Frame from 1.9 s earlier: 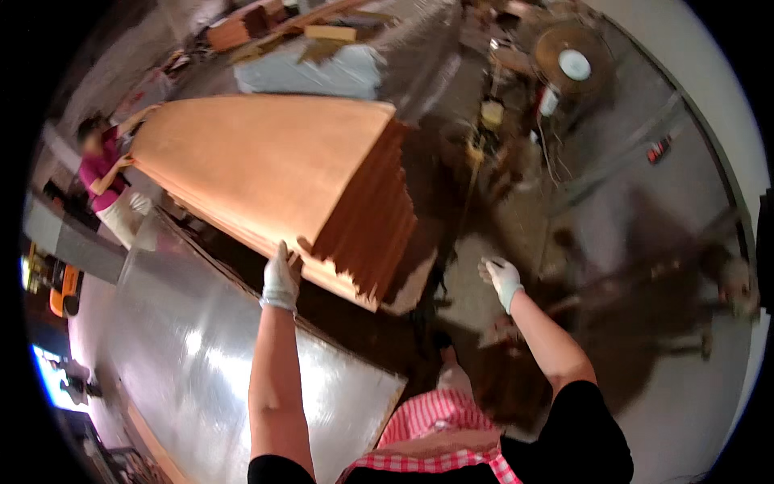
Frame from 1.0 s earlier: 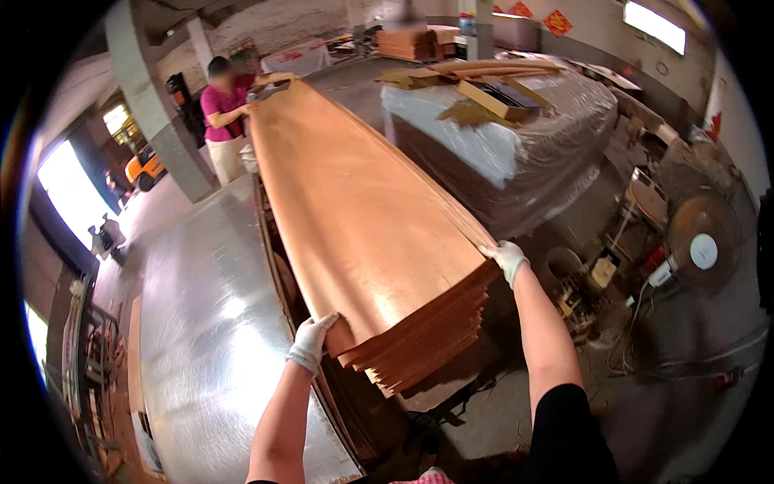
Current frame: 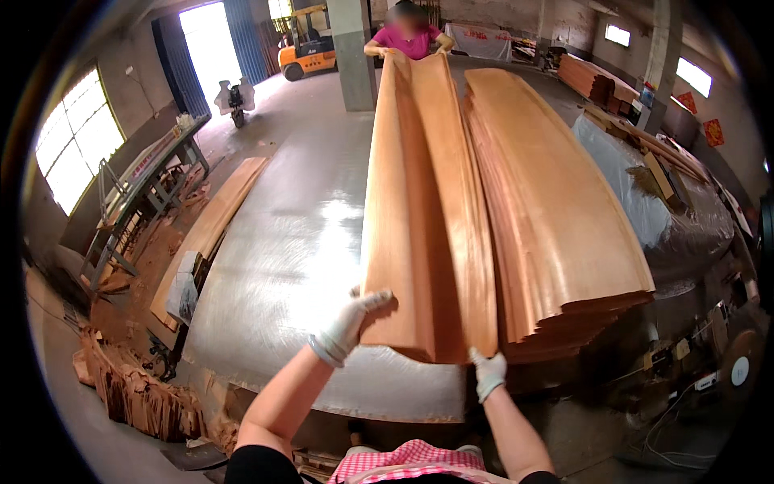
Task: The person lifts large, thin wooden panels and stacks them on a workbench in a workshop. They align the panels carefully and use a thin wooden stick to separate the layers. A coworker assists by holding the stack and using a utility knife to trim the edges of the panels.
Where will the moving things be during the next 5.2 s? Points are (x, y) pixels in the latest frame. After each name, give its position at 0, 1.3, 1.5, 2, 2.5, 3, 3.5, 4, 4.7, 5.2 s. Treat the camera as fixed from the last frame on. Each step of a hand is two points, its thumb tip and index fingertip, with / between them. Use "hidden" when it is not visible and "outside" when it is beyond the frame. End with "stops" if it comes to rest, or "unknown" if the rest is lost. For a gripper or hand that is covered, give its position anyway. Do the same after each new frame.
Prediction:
bundle of thin wood veneer sheets: (426, 194) (345, 255) (338, 251) (273, 236) (288, 262) (261, 270) (240, 272) (261, 280) (225, 292) (248, 307)
left hand: (386, 292)/(389, 291) (310, 388)/(301, 368) (307, 383)/(301, 365) (239, 341)/(249, 341) (211, 368)/(229, 362) (219, 360)/(218, 362) (201, 353)/(202, 356) (271, 343)/(266, 327) (225, 372)/(246, 368) (244, 364)/(248, 370)
right hand: (472, 348)/(480, 345) (370, 386)/(383, 388) (366, 389)/(376, 388) (260, 364)/(276, 367) (207, 367)/(215, 360) (406, 380)/(427, 378) (357, 385)/(374, 377) (367, 380)/(382, 370) (337, 350)/(346, 353) (373, 375)/(387, 370)

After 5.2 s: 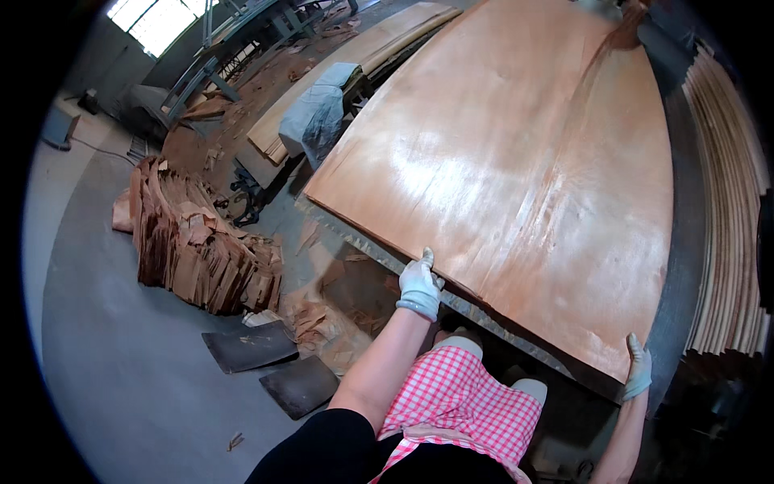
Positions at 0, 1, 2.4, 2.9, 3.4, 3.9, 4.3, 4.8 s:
bundle of thin wood veneer sheets: (514, 157) (564, 136) (638, 164) (636, 170) (643, 206) (667, 222) (656, 208) (650, 204)
left hand: (425, 247)/(426, 258) (513, 262)/(486, 238) (668, 374)/(668, 358) (433, 284)/(434, 284) (396, 275)/(404, 275) (416, 276)/(423, 276) (387, 267)/(401, 269) (386, 285)/(387, 275)
right hand: (631, 336)/(630, 330) (514, 324)/(556, 292) (680, 387)/(683, 379) (657, 404)/(648, 388) (649, 386)/(647, 384) (654, 381)/(660, 389) (651, 391)/(639, 400) (660, 366)/(656, 358)

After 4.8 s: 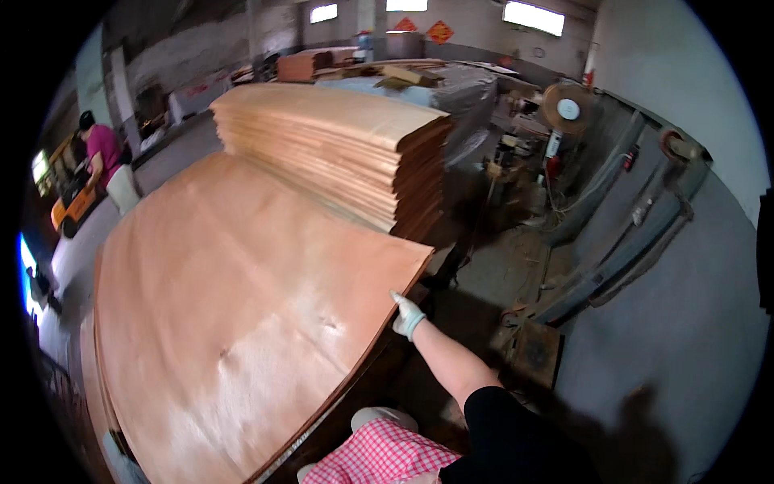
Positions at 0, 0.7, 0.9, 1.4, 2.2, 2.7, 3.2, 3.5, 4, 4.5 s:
bundle of thin wood veneer sheets: (242, 290) (182, 350) (178, 350) (192, 328) (229, 312) (252, 308) (189, 357) (194, 349) (223, 324) (250, 308)
left hand: outside outside outside (220, 483)/(227, 481) outside outside/(220, 482) outside outside outside outside
right hand: (389, 291)/(386, 291) (379, 212)/(377, 217) (388, 219)/(382, 225) (420, 288)/(417, 294) (403, 310)/(406, 322) (413, 306)/(417, 316) (412, 308)/(412, 311) (420, 298)/(422, 303) (410, 305)/(406, 309) (414, 306)/(414, 318)

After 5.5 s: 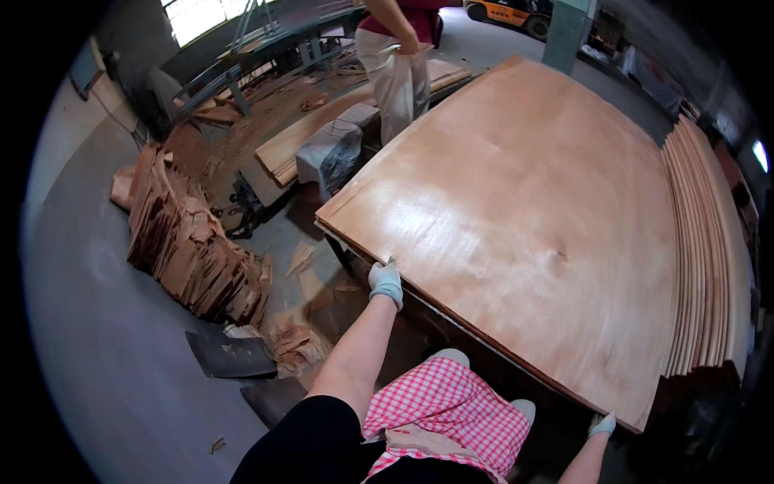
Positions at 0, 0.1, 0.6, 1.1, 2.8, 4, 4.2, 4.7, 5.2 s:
bundle of thin wood veneer sheets: (532, 206) (537, 208) (558, 192) (567, 194) stops
left hand: (391, 257)/(392, 269) (398, 255)/(398, 267) (397, 253)/(397, 261) (463, 288)/(451, 258) (338, 350)/(336, 345) (350, 357)/(352, 355) (351, 356)/(352, 353) (359, 351)/(359, 347) (355, 345)/(355, 341)
right hand: (618, 408)/(610, 405) (620, 409)/(613, 406) (604, 408)/(604, 408) (580, 385)/(596, 378) (567, 372)/(586, 365) unknown

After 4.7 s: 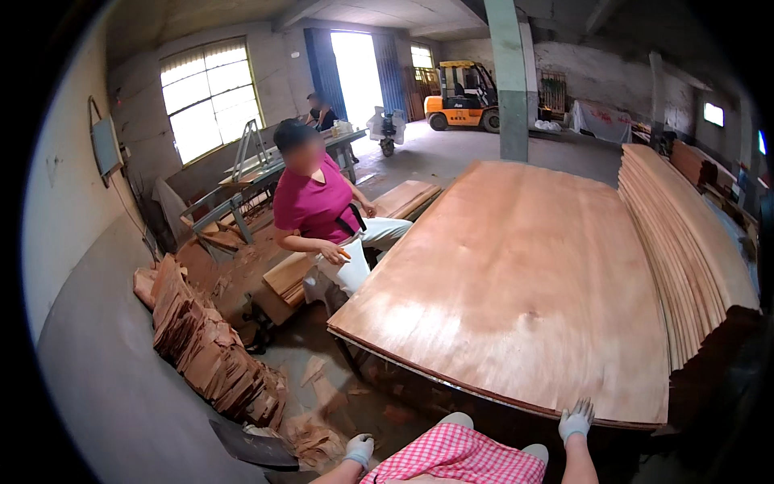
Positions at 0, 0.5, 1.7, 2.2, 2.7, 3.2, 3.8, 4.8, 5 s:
left hand: (372, 438)/(372, 436) (368, 434)/(367, 431) (382, 409)/(381, 401) (368, 405)/(362, 396) (433, 339)/(414, 323) (454, 348)/(441, 328) (466, 368)/(463, 348) (551, 388)/(547, 375) (613, 406)/(611, 394)

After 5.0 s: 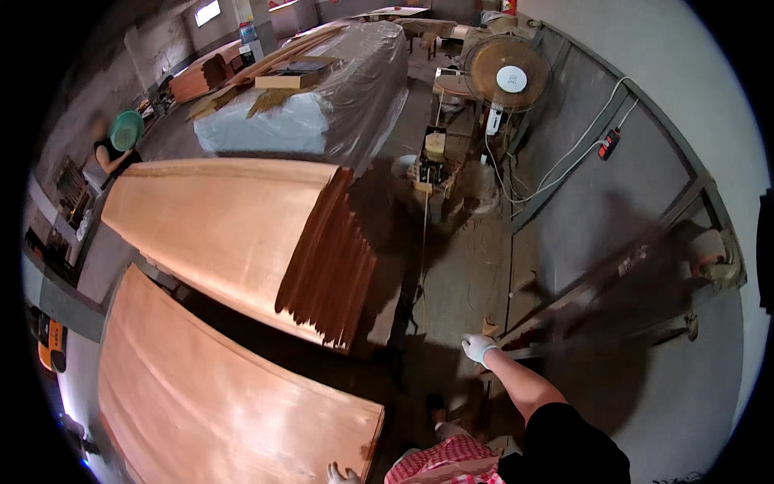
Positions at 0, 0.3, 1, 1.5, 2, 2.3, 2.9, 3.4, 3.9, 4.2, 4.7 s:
long thin tan strip of veneer tape: (424, 236) (424, 236) (424, 215) (429, 188) (426, 201) (417, 199) (423, 204) (423, 234) (416, 247) (398, 290) (402, 319)
left hand: (347, 467)/(333, 462) (347, 417)/(335, 409) (384, 392)/(371, 392) (385, 301)/(379, 298) (420, 246)/(425, 253) (409, 250)/(407, 253) (410, 268)/(409, 264) (411, 325)/(411, 327) (394, 367)/(394, 367) (378, 438)/(379, 437) (378, 477)/(379, 474)
right hand: (461, 344)/(463, 337) (451, 317)/(451, 314) (424, 214)/(430, 216) (425, 217)/(426, 225) (439, 272)/(443, 275) (439, 126)/(444, 119) (454, 99)/(458, 85) (455, 104)/(462, 92) (390, 317)/(382, 316) (380, 434)/(380, 431) (384, 473)/(384, 468)

